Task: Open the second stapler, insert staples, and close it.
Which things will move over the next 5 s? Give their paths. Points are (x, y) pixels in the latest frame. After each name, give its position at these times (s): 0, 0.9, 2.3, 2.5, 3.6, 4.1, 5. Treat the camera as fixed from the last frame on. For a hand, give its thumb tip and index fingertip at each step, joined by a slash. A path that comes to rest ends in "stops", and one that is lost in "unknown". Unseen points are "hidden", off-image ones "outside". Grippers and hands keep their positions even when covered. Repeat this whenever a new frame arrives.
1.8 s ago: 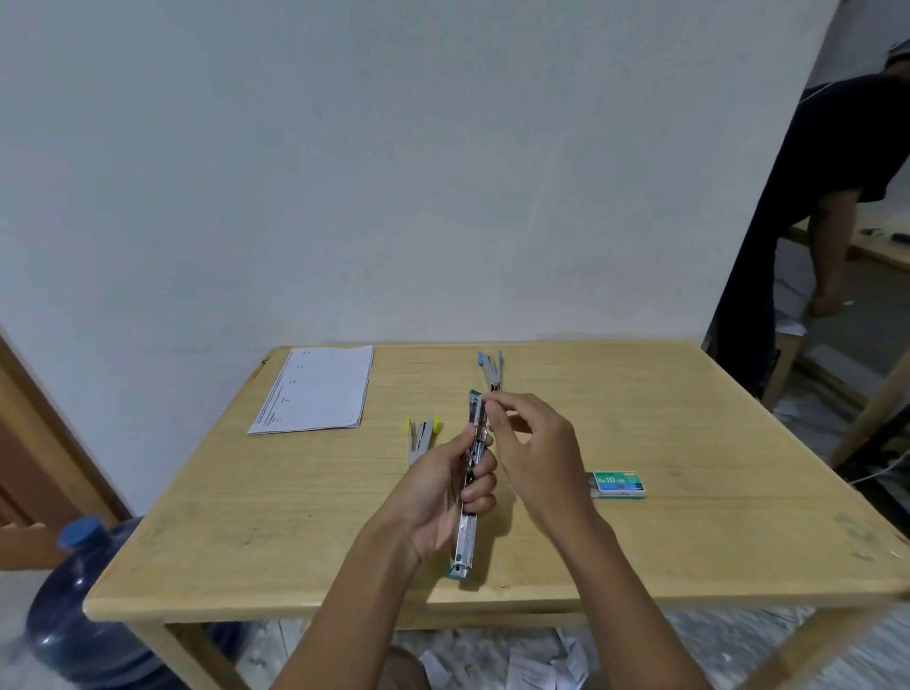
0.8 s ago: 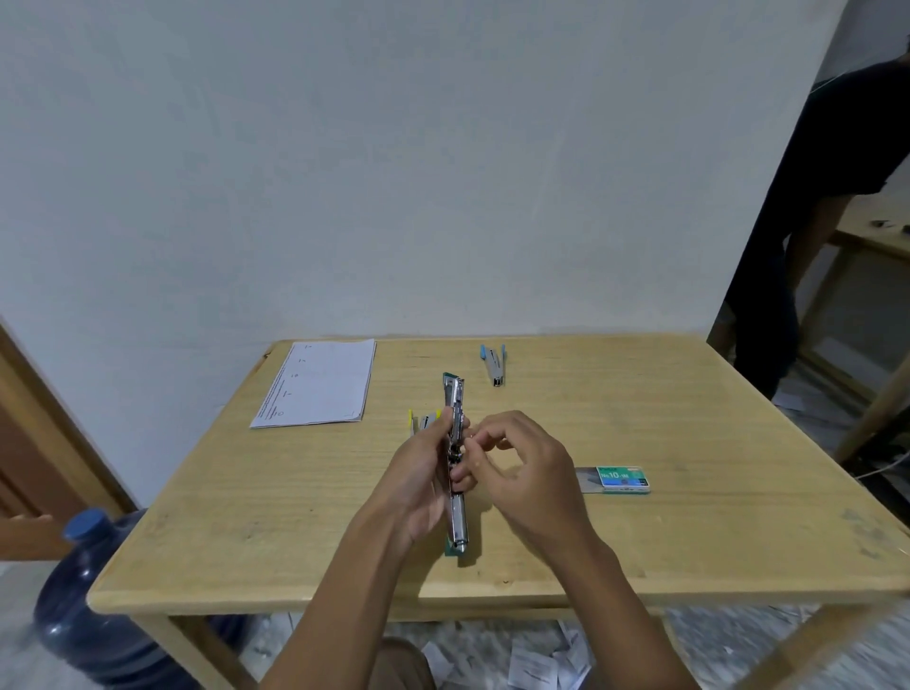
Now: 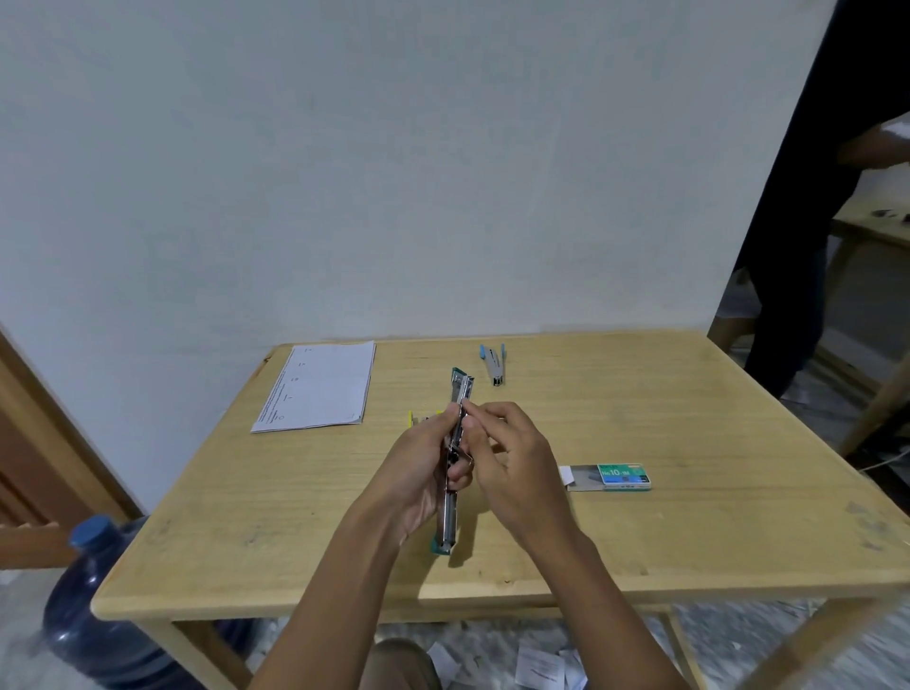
green stapler: (452, 461) (454, 461) (444, 509) (443, 510) (483, 485) stops
left hand: (461, 402)/(478, 425) (469, 404)/(479, 434) (467, 445)/(467, 469) (468, 444)/(466, 470) (488, 432)/(504, 446) (488, 434)/(507, 445) (489, 434)/(507, 438)
right hand: (468, 421)/(456, 400) (515, 407)/(486, 402) (510, 444)/(488, 422) (525, 442)/(496, 420) (602, 464)/(603, 482) (570, 434)/(564, 427) (493, 426)/(489, 417)

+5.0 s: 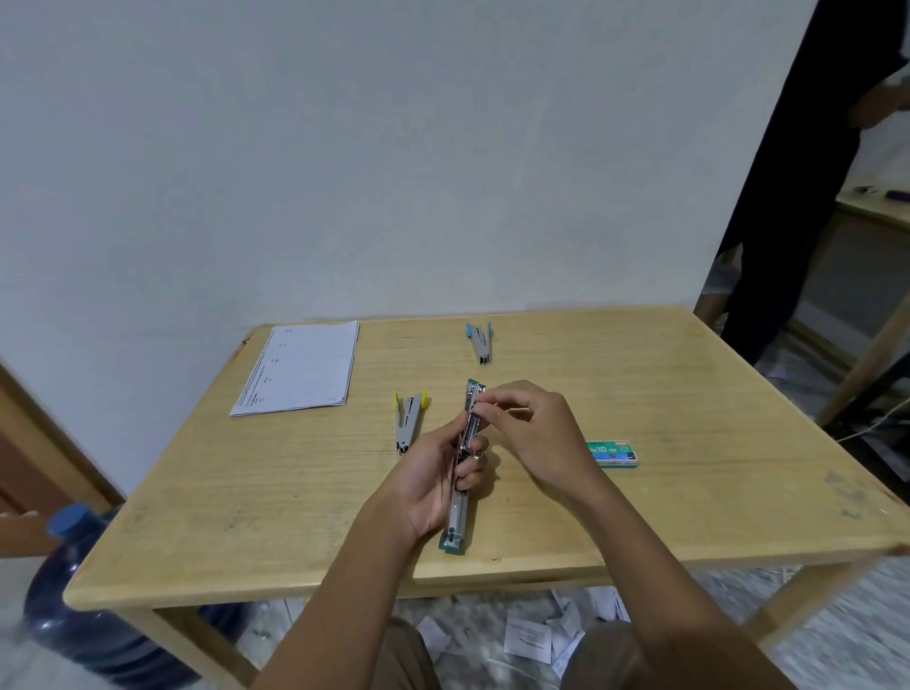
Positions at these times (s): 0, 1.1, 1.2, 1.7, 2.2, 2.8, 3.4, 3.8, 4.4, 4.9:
green stapler: (462, 467) (458, 466) (458, 466) (459, 468) (459, 467) (460, 466) (454, 461) (456, 465) (457, 465) (452, 426)
left hand: (474, 413)/(492, 416) (471, 410)/(482, 429) (471, 411)/(480, 433) (469, 411)/(481, 434) (467, 414)/(483, 426) (465, 415)/(488, 428) (455, 411)/(477, 423) (461, 408)/(472, 438) (457, 414)/(481, 425) (434, 384)/(456, 389)
right hand: (478, 405)/(473, 396) (473, 406)/(468, 401) (473, 406)/(468, 401) (476, 414)/(467, 416) (480, 421)/(470, 411) (477, 430)/(474, 426) (465, 425)/(462, 414) (466, 408)/(464, 405) (481, 429)/(473, 410) (483, 494)/(467, 446)

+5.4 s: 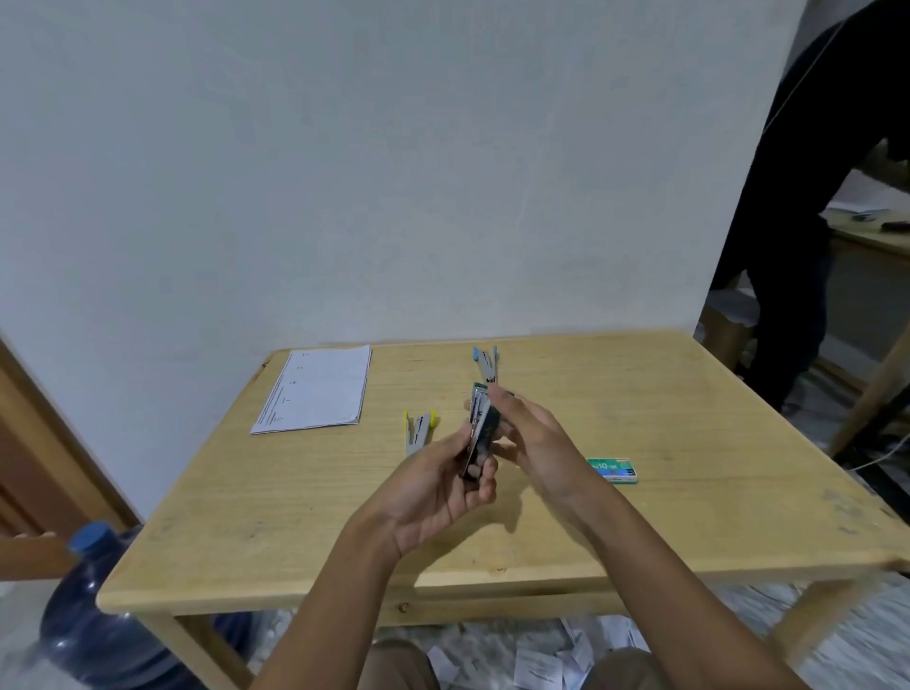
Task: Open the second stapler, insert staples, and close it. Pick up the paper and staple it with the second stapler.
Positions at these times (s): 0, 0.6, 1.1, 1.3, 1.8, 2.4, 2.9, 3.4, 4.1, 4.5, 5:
green stapler: (481, 430) (461, 442) (467, 426) (463, 411) (474, 383) (469, 362) (497, 383) (488, 403) (512, 406) (495, 411) (493, 414)
white printed paper: (316, 388) (316, 388) (316, 388) (316, 385) (311, 381) (359, 354) (402, 330) (401, 351) (403, 370) (389, 367) (404, 363)
left hand: (477, 426)/(503, 437) (457, 429)/(496, 444) (319, 386)/(303, 395) (318, 402)/(270, 406) (282, 400)/(283, 400) (312, 386)/(327, 381) (348, 366)/(350, 345) (385, 350)/(402, 339) (399, 372)/(407, 367) (404, 380)/(402, 373) (420, 401)/(421, 406)
right hand: (481, 388)/(462, 395) (462, 390)/(446, 406) (434, 377)/(438, 402) (431, 360)/(435, 386) (426, 374)/(455, 395) (422, 339)/(432, 362) (447, 364)/(455, 375) (444, 387)/(459, 407) (470, 391)/(468, 401) (453, 398)/(453, 404) (454, 395)/(457, 412)

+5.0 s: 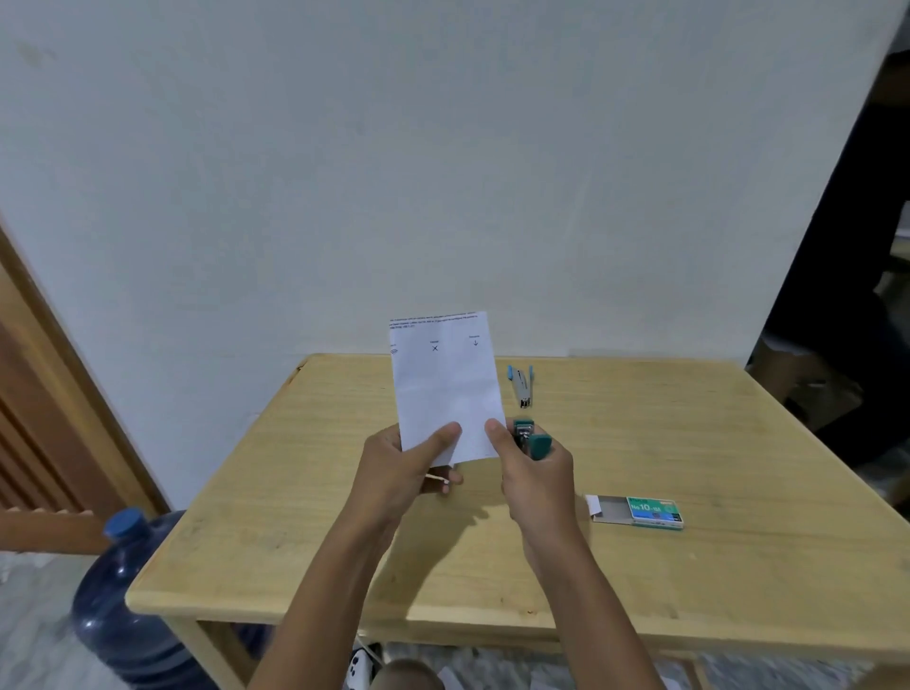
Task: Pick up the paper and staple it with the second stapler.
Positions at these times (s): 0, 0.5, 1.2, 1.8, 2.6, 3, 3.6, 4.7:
green stapler: (532, 444) (536, 440) (526, 453) (505, 474) (507, 480) (543, 443) (561, 445) (487, 397)
white printed paper: (446, 387) (430, 379) (441, 367) (449, 373) (458, 375) (466, 401) (366, 409) (356, 401)
left hand: (456, 424)/(457, 428) (462, 427)/(459, 423) (466, 429)/(471, 435) (477, 429)/(474, 434) (458, 425)/(467, 429) (462, 438)/(468, 439) (355, 418)/(325, 397) (379, 425)/(366, 434)
right hand: (492, 420)/(494, 439) (496, 414)/(493, 427) (484, 426)/(488, 449) (498, 417)/(477, 444) (496, 416)/(487, 442) (502, 427)/(514, 451) (529, 439)/(527, 436) (483, 405)/(501, 418)

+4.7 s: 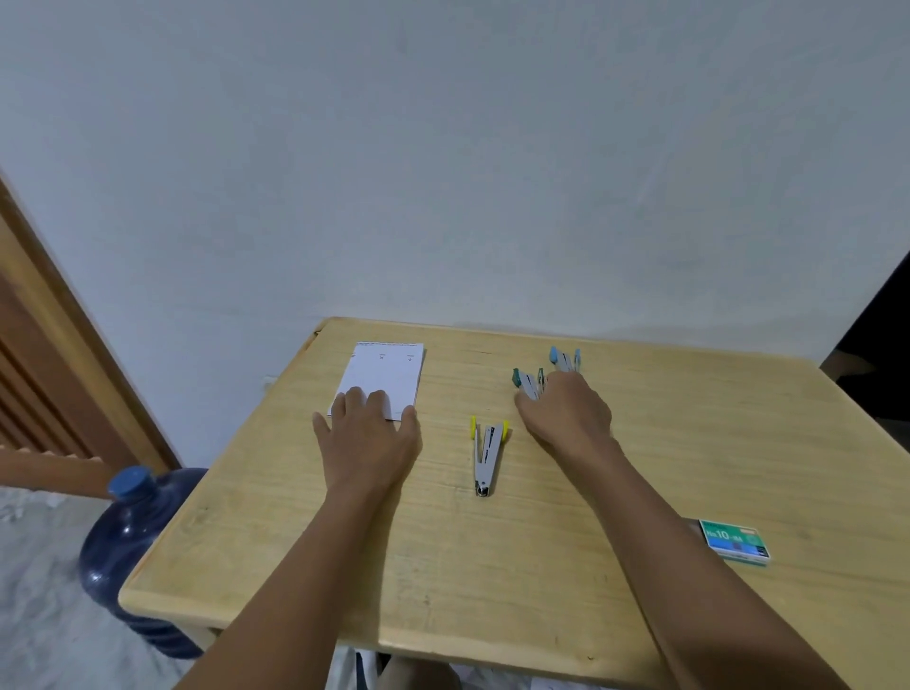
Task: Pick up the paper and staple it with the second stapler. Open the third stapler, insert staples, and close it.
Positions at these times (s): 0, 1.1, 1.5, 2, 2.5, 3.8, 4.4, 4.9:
green stapler: (530, 384) (525, 357) (527, 367) stops
yellow stapler: (486, 455) (486, 455) (482, 457) (499, 460) (533, 474) (494, 448) (506, 531) (512, 535)
left hand: (407, 408)/(390, 416) (406, 408)/(391, 413) (400, 404)/(395, 420) (509, 461)/(512, 480) (534, 466)/(542, 458) (425, 415)/(464, 418) (506, 429)/(532, 467) (518, 436)/(554, 452)
right hand: (525, 393)/(544, 410) (514, 360)/(538, 361) (491, 426)/(510, 444) (502, 434)/(507, 438) (554, 424)/(540, 428) (564, 472)/(557, 453) (529, 462)/(520, 423) (536, 457)/(531, 442)

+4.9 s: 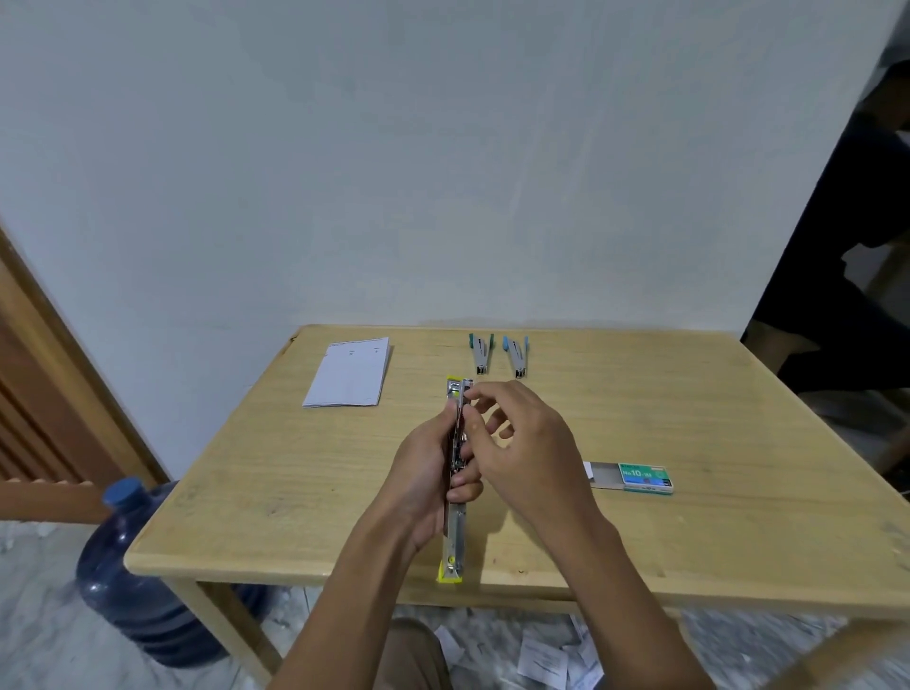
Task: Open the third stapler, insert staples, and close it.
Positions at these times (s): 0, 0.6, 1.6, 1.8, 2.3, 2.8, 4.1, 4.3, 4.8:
yellow stapler: (454, 478) (454, 484) (453, 485) (452, 491) (435, 476) (446, 480) (449, 484) (448, 484) (486, 409)
left hand: (456, 398)/(488, 411) (454, 406)/(480, 428) (461, 407)/(483, 434) (460, 413)/(485, 443) (433, 396)/(452, 434) (456, 395)/(482, 428) (451, 403)/(467, 440) (462, 399)/(472, 434) (477, 391)/(480, 425)
right hand: (466, 410)/(462, 399) (467, 430)/(467, 428) (471, 430)/(470, 430) (465, 444)/(464, 447) (436, 472)/(443, 455) (449, 408)/(449, 376) (473, 410)/(447, 448) (521, 409)/(485, 407) (509, 433)/(502, 411)

